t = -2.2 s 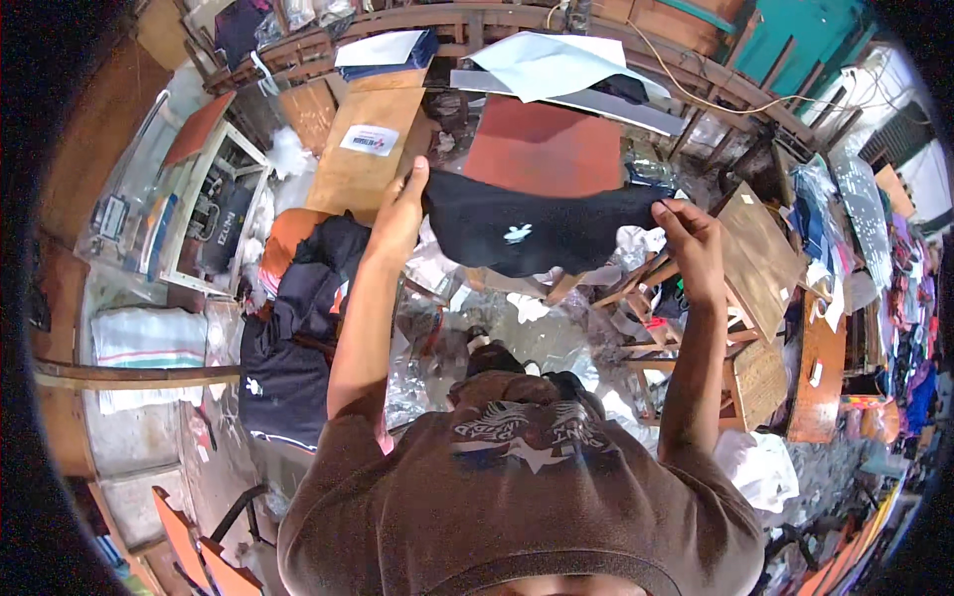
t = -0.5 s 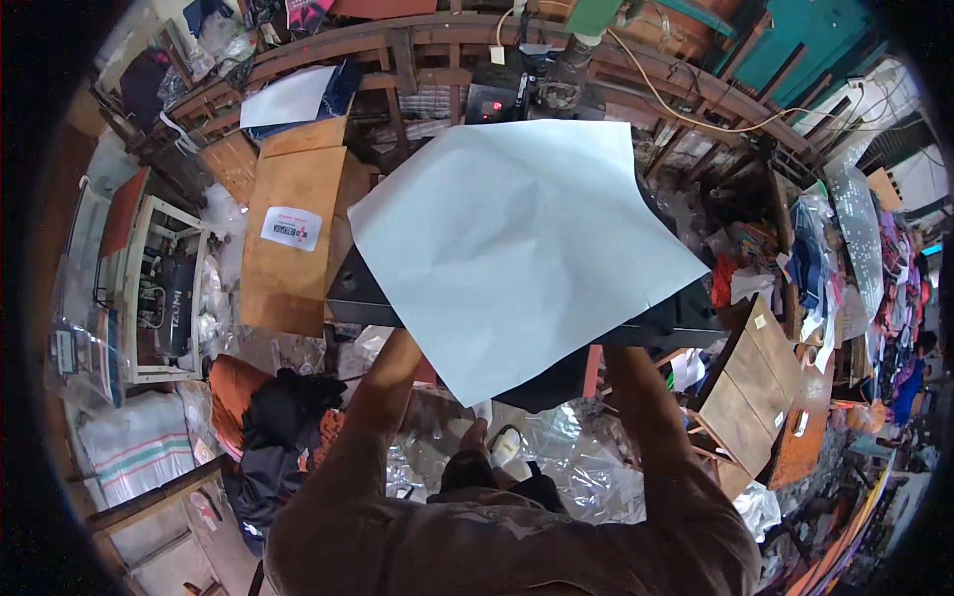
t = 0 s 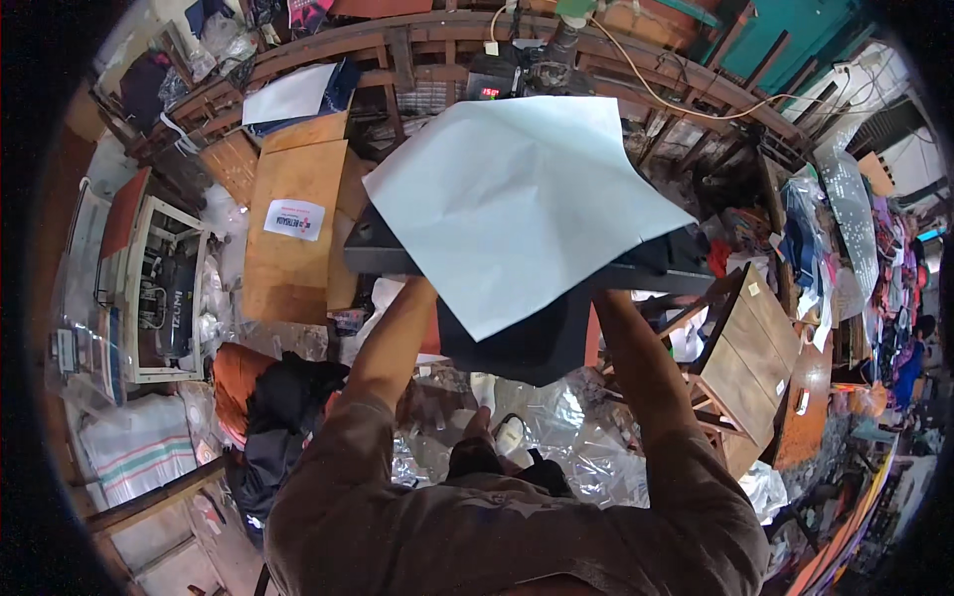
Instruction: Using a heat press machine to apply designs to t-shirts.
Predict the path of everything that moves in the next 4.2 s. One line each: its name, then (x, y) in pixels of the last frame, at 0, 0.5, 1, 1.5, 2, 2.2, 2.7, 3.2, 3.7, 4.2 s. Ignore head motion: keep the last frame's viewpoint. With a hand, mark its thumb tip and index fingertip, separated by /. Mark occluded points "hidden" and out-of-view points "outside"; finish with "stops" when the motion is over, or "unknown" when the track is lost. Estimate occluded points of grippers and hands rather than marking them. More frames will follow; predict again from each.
black fabric panel with bunny print: (525, 343) (510, 333) (510, 312) (510, 317) (514, 335) (518, 340) (525, 346) (556, 354) (510, 342) (506, 395)
left hand: (458, 238)/(439, 218) (464, 305)/(437, 276) (465, 336)/(457, 335) (459, 359)/(447, 366) (487, 331)/(469, 299) (488, 322)/(467, 288) (461, 225)/(450, 202) (460, 223)/(449, 202) (481, 275)/(470, 246) (446, 322)/(477, 302)
right hand: (558, 239)/(564, 227) (563, 304)/(587, 274) (563, 345)/(584, 335) (566, 354)/(585, 340) (533, 345)/(557, 307) (546, 337)/(566, 301) (568, 246)/(577, 229) (571, 258)/(577, 243) (540, 284)/(547, 260) (547, 404)/(551, 378)

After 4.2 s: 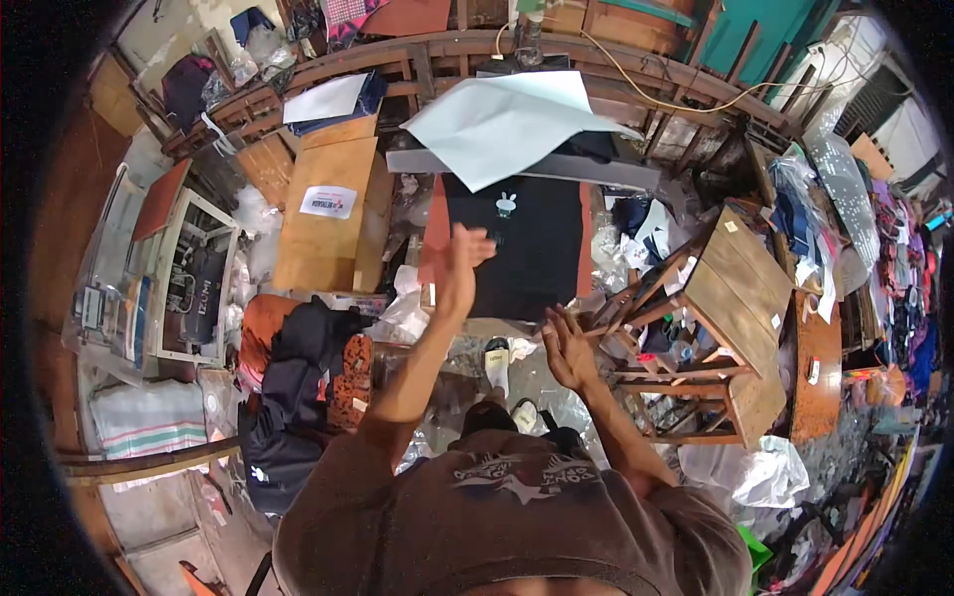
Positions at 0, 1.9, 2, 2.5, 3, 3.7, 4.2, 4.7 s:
white protective sheet: (504, 124) (500, 227) (498, 227) (480, 226) (470, 209) (470, 209) (470, 209) hidden
heat press upper platen with lever: (552, 158) (552, 158) (552, 158) (552, 158) (552, 158) (528, 166) (503, 175) (505, 207)
left hand: (456, 229)/(483, 230) (469, 266)/(465, 273) (472, 263)/(466, 268) (457, 289)/(454, 296) (468, 267)/(457, 245) (484, 260)/(470, 229) (423, 288)/(409, 279) (417, 294)/(408, 289)
right hand: (547, 329)/(551, 311) (593, 204)/(592, 200) (619, 231)/(622, 226) (538, 247)/(549, 219) (651, 222)/(647, 224) unknown

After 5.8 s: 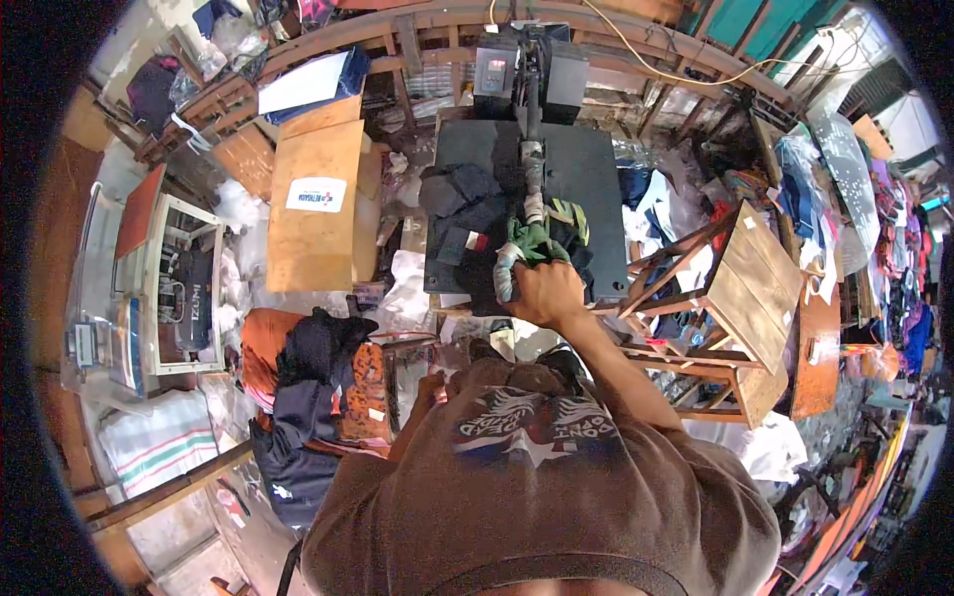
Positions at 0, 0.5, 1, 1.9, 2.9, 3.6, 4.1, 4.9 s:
left hand: (441, 372)/(446, 375) (434, 363)/(440, 367) (434, 367)/(439, 372) (435, 366)/(441, 373) (435, 363)/(442, 372) (424, 332)/(428, 339) (440, 366)/(443, 371) (440, 360)/(441, 362)

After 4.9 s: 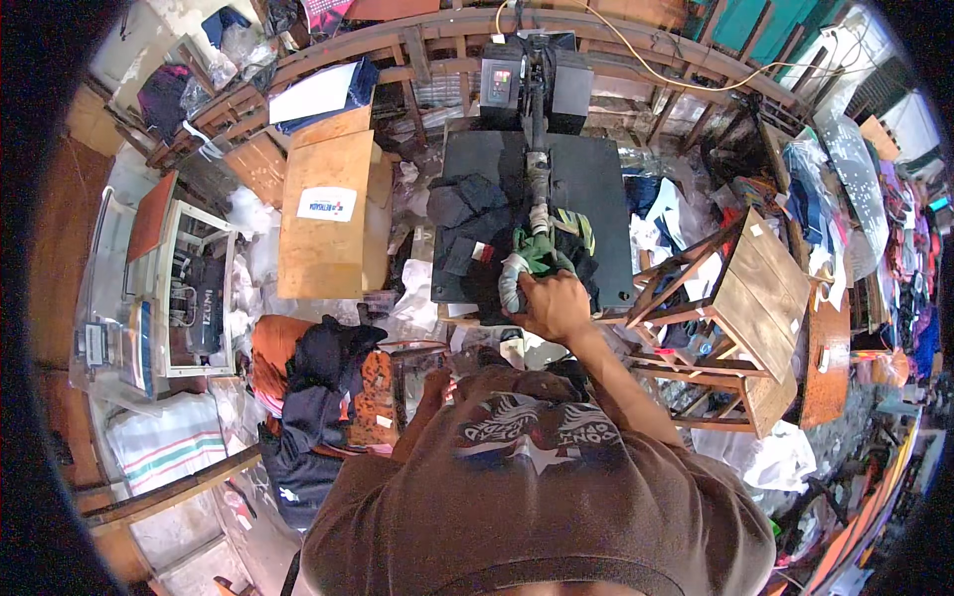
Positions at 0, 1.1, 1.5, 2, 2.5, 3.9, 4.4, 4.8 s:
heat press upper platen with lever: (532, 221) (532, 220) (531, 220) (533, 218) (534, 212) (558, 189) (547, 149) (534, 159)
black wiping rag: (464, 201) (464, 201) (464, 201) (464, 201) (464, 201) (548, 154) (482, 277) (494, 293)
left hand: (449, 368)/(450, 370) (449, 366)/(451, 370) (429, 336)/(430, 337) (503, 250)/(519, 218) (517, 265)/(530, 223) (549, 160)/(544, 136) (455, 248)/(467, 223) (461, 279)/(492, 259)
right hand: (513, 312)/(528, 285) (512, 314)/(528, 285) (513, 314)/(529, 287) (515, 307)/(542, 237) (519, 302)/(538, 236) outside outside (519, 315)/(469, 279)

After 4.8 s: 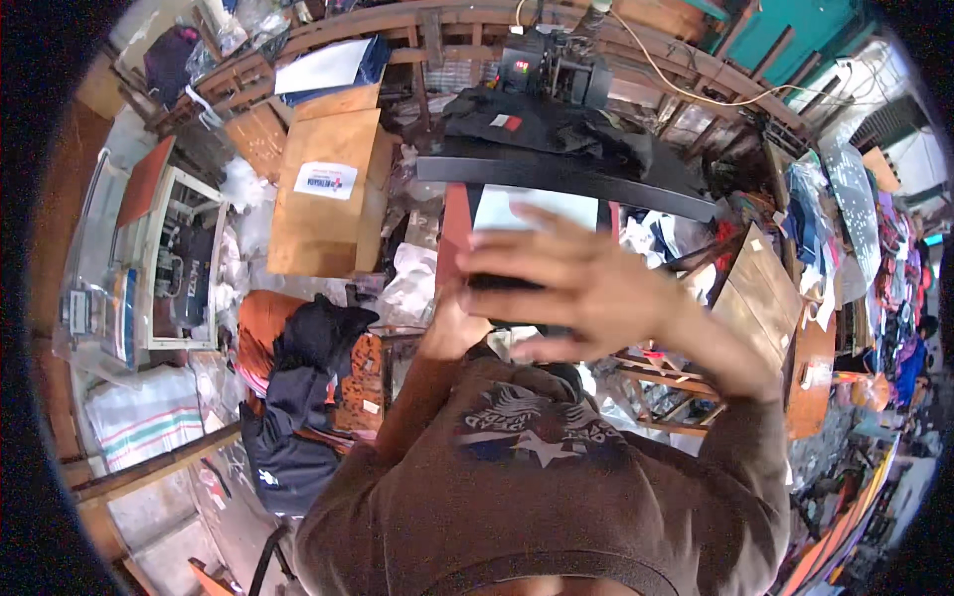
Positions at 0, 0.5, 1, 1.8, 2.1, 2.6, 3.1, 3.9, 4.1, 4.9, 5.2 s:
white protective sheet: (540, 209) (540, 209) (540, 209) (540, 209) (540, 209) (540, 209) (540, 209) (540, 209) (540, 209) (540, 209) (522, 238)
black wiping rag: (499, 283) (583, 226) hidden hidden (534, 247) (519, 228) (506, 210) (498, 353) (548, 208) (552, 112) (552, 112)
left hand: (469, 266)/(501, 249) (508, 273)/(488, 251) (504, 319)/(487, 285) (499, 321)/(483, 290) (496, 316)/(482, 289) (468, 312)/(451, 289) (440, 343)/(426, 331) (465, 400)/(459, 392) (463, 400)/(459, 394) (478, 380)/(473, 372) (466, 332)/(459, 329)
right hand: (536, 307)/(492, 266) (597, 229)/(597, 218) (536, 211)/(539, 193) (556, 215)/(556, 192) (545, 282)/(540, 247) (528, 236)/(523, 220) (523, 233)/(516, 214) (512, 321)/(506, 303) (622, 200)/(605, 145) (484, 286)/(483, 270) (482, 289)/(483, 280)

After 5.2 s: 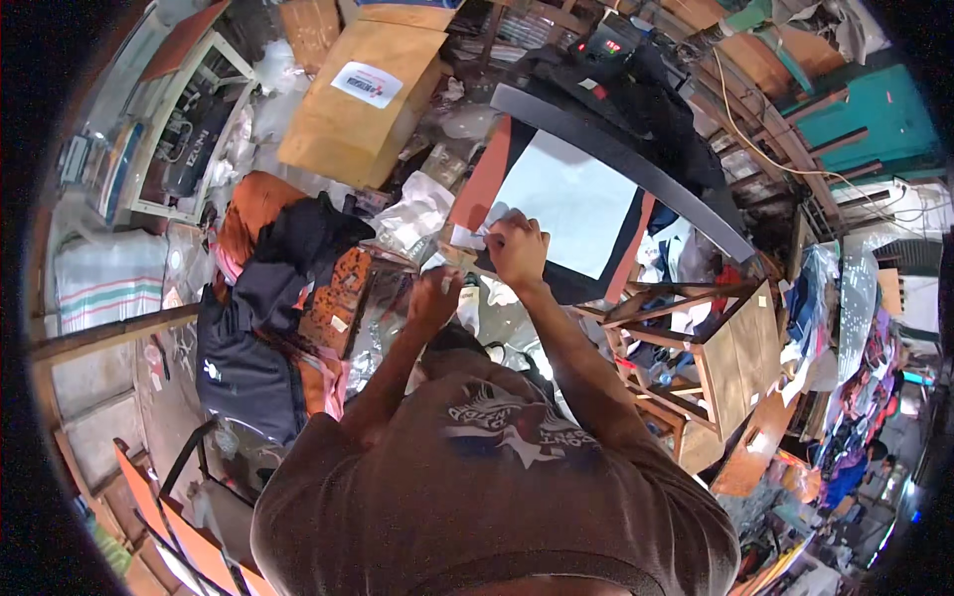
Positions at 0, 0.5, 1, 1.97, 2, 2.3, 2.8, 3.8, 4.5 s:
black fabric panel with bunny print: (572, 286) (572, 286) (572, 286) (572, 286) (572, 286) (572, 286) (559, 240) (457, 420) (160, 459)
white protective sheet: (566, 204) (562, 210) (611, 243) (667, 97) (657, 89) (633, 99) stops
left hand: (461, 278)/(454, 273) (501, 218)/(500, 189) (508, 220)/(508, 184) (479, 265)/(475, 262) (481, 268)/(477, 263) (497, 271)/(480, 243) (493, 275)/(484, 276) (395, 430)/(396, 443) (107, 462)/(105, 446)
right hand: (492, 240)/(497, 232) (557, 212)/(557, 216) (675, 212)/(669, 211) (603, 17)/(610, 27) (588, 14)/(596, 27) outside (599, 308)/(594, 311) (575, 390)/(568, 377) (91, 334)/(95, 333)

